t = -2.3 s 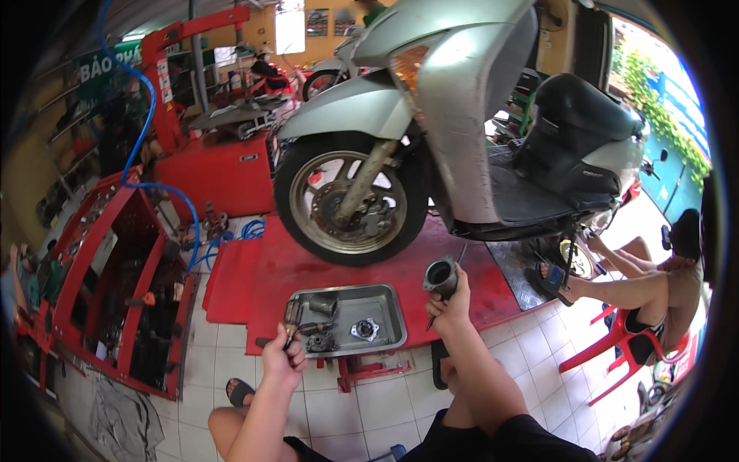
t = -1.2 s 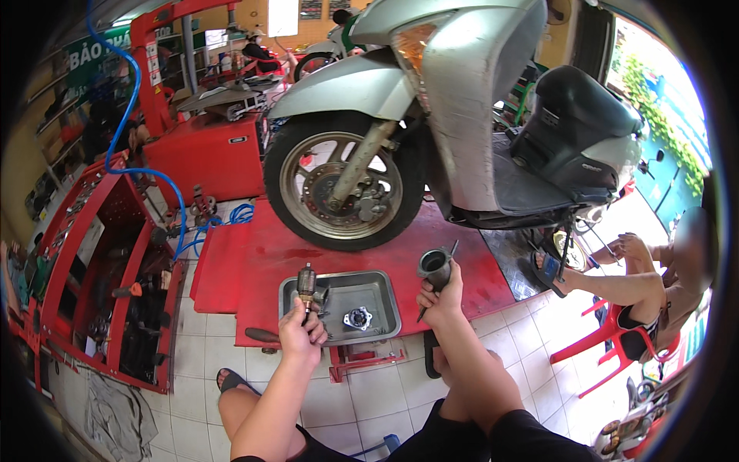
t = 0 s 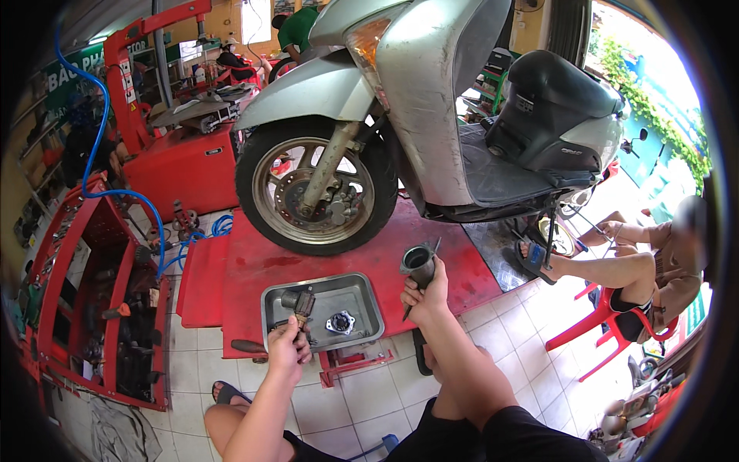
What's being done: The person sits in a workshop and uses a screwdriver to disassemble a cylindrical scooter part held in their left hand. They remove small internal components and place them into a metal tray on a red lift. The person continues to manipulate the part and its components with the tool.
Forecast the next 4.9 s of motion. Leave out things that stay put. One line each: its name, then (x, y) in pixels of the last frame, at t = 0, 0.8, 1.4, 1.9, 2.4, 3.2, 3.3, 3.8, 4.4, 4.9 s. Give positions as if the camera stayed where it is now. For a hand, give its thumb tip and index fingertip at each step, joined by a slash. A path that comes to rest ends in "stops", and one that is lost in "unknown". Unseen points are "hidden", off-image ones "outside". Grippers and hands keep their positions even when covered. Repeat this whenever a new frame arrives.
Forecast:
motor armature with copper windings: (304, 306) (291, 317) (296, 322) (318, 324) (319, 323) (324, 311) (328, 304) (347, 297) stops
cylindrical metal motor housing: (419, 266) (409, 267) (408, 259) (420, 258) (433, 258) (424, 256) (423, 255) (419, 254) (420, 254) (413, 257)
left hand: (290, 314)/(304, 331) (276, 324)/(294, 340) (269, 329)/(287, 343) (290, 331)/(306, 348) (304, 330)/(320, 347) (312, 312)/(317, 332) (321, 308)/(316, 322) (335, 302)/(324, 297) (331, 301)/(325, 294) (331, 310)/(325, 297)
right hand: (438, 254)/(416, 269) (427, 255)/(406, 270) (429, 251)/(411, 258) (440, 250)/(424, 252) (449, 249)/(425, 263) (442, 248)/(420, 259) (443, 246)/(421, 259) (441, 247)/(424, 252) (443, 246)/(425, 246) (434, 247)/(417, 255)

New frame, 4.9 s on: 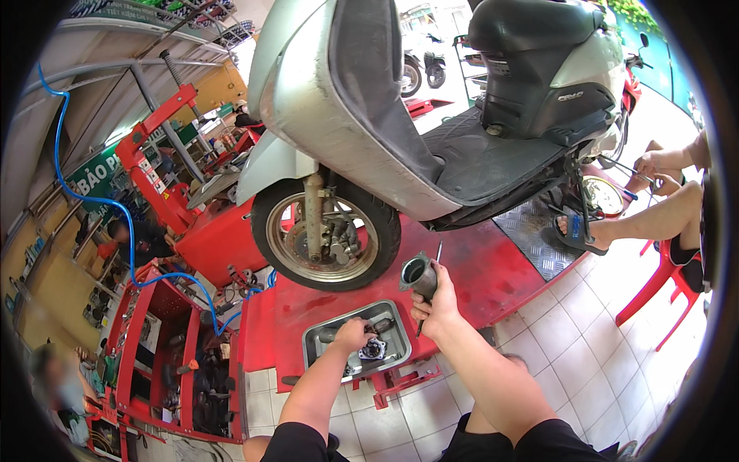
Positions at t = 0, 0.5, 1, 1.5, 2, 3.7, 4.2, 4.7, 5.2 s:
cylindrical metal motor housing: (420, 277) (422, 270) (426, 271) (429, 271) (380, 333) (368, 340) stops
long black screwdriver: (430, 289) (430, 284) (432, 286) (435, 289) (391, 313) (350, 349) (353, 348) (369, 362) (367, 341)
metal motor end cap: (372, 349) (372, 349) (372, 349) (378, 348) (301, 350) (303, 361) (306, 360) (315, 364) (329, 361)
left hand: (375, 336)/(369, 324) (351, 352)/(347, 338) (365, 364)/(361, 336) (369, 361)/(375, 336) (326, 347)/(316, 333) (320, 367)/(309, 354) (320, 368)/(311, 354) (315, 369)/(312, 363) (343, 368)/(329, 359)

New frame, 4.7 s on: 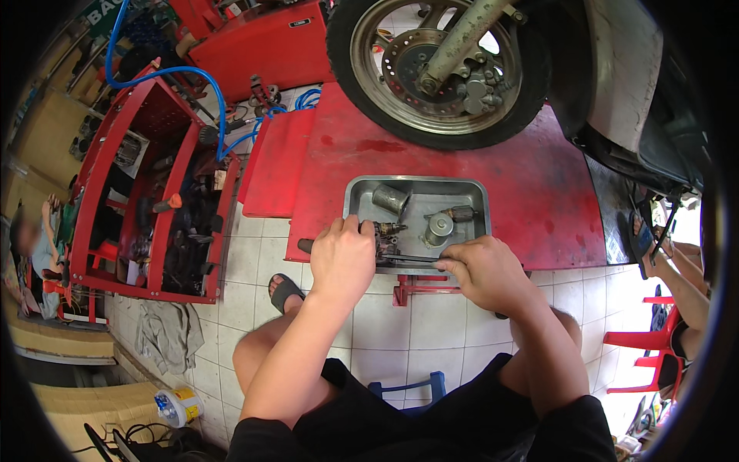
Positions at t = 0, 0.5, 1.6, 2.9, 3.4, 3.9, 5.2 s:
long black screwdriver: (453, 264) (462, 235) (501, 242) (503, 248) (508, 250) stops
metal motor end cap: (375, 243) (390, 241) (432, 232) (433, 232) (433, 233) (438, 234) (437, 228)
left hand: (360, 244)/(359, 235) (396, 252)/(381, 234) (440, 245)/(428, 222) (442, 246)/(430, 224) (443, 246)/(431, 223) (448, 248)/(437, 224) (428, 237)/(434, 210)
right hand: (444, 264)/(450, 260) (451, 243)/(465, 236) (494, 244)/(499, 241) (490, 248)/(504, 245) (499, 251)/(511, 245) (503, 254)/(513, 242) (506, 262)/(503, 256)

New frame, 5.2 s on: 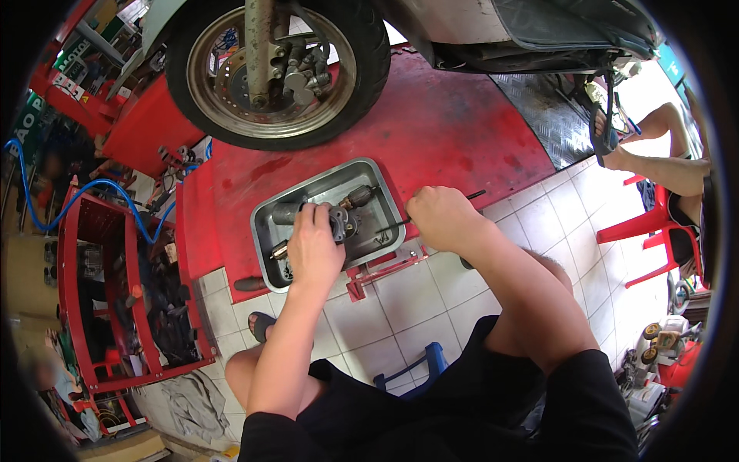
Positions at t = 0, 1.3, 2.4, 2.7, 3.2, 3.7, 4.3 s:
long black screwdriver: (427, 214) (438, 215) (428, 208) (422, 199) (425, 211) (424, 207) (441, 222)
metal motor end cap: (338, 223) (297, 252) stops
left hand: (335, 234)/(327, 207) (313, 250)/(291, 235) (311, 250)/(287, 236) (312, 249)/(289, 235) (309, 250)/(285, 236) (309, 250)/(286, 236) (315, 251)/(291, 237)
right hand: (427, 223)/(422, 217) (444, 219)/(437, 216) (422, 218)/(420, 216) (414, 212)/(412, 207) (416, 225)/(416, 220) (413, 220)/(414, 215) (428, 236)/(427, 232)

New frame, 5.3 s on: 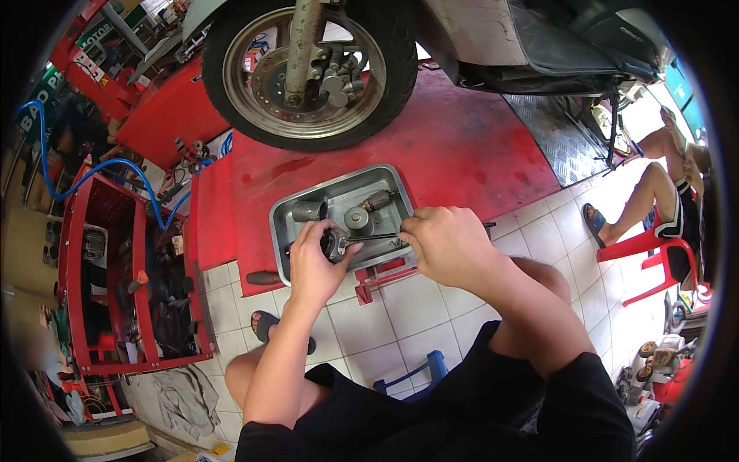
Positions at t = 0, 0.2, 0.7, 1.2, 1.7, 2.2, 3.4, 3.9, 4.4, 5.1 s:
long black screwdriver: (418, 233) (417, 231) (426, 243) (437, 220) (446, 216) (451, 213) (451, 225) (452, 222) (454, 217) (424, 215)
metal motor end cap: (335, 244) (336, 246) (350, 247) (368, 235) (373, 226) (377, 228) (383, 233) (383, 231) (373, 230) (312, 267)
left hand: (356, 246)/(334, 228) (358, 247)/(335, 229) (359, 252)/(347, 230) (382, 240)/(365, 220) (388, 232)/(373, 209) (395, 236)/(377, 212) (383, 241)/(378, 218) (386, 239)/(380, 217) (372, 240)/(368, 217) (322, 272)/(303, 250)
right hand: (413, 241)/(415, 237) (415, 242)/(415, 235) (412, 242)/(429, 247) (420, 225)/(432, 225) (428, 229)/(447, 224) (448, 221)/(453, 210) (439, 233)/(445, 221) (442, 232)/(441, 222) (440, 227)/(442, 220) (418, 224)/(415, 217)

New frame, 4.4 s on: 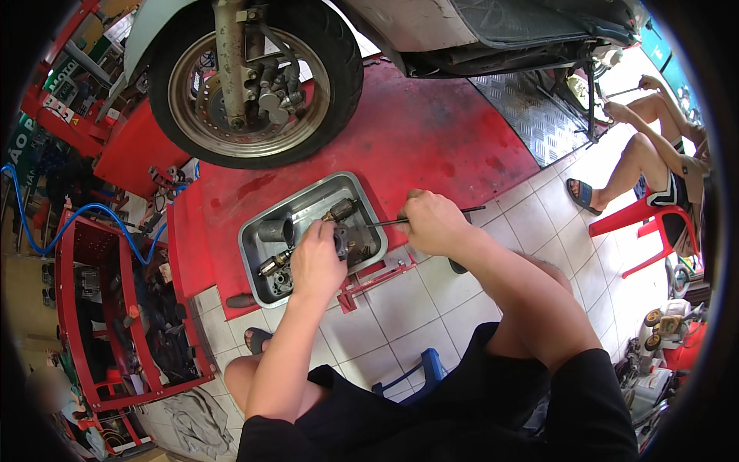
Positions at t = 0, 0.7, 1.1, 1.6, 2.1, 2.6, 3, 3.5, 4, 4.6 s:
long black screwdriver: (423, 217) (392, 218) (407, 227) (399, 218) (398, 219) (411, 227) (421, 229) (388, 214) (396, 186) (401, 179)
metal motor end cap: (339, 241) (280, 288) (274, 293) (279, 293) (280, 291) (283, 288) (285, 287) (256, 297) (262, 279) (245, 259)
left hand: (340, 252)/(333, 228) (291, 292)/(269, 273) (283, 298)/(262, 281) (288, 299)/(267, 282) (289, 296)/(267, 278) (290, 296)/(270, 279) (290, 298)/(271, 277) (294, 304)/(272, 271) (285, 275)/(274, 267) (266, 260)/(250, 253)
right hand: (408, 229)/(410, 222) (386, 228)/(383, 222) (402, 236)/(398, 231) (394, 229)/(390, 226) (395, 229)/(391, 225) (402, 235)/(401, 233) (414, 237)/(410, 234) (380, 222)/(373, 211) (384, 189)/(377, 179) (390, 183)/(384, 176)

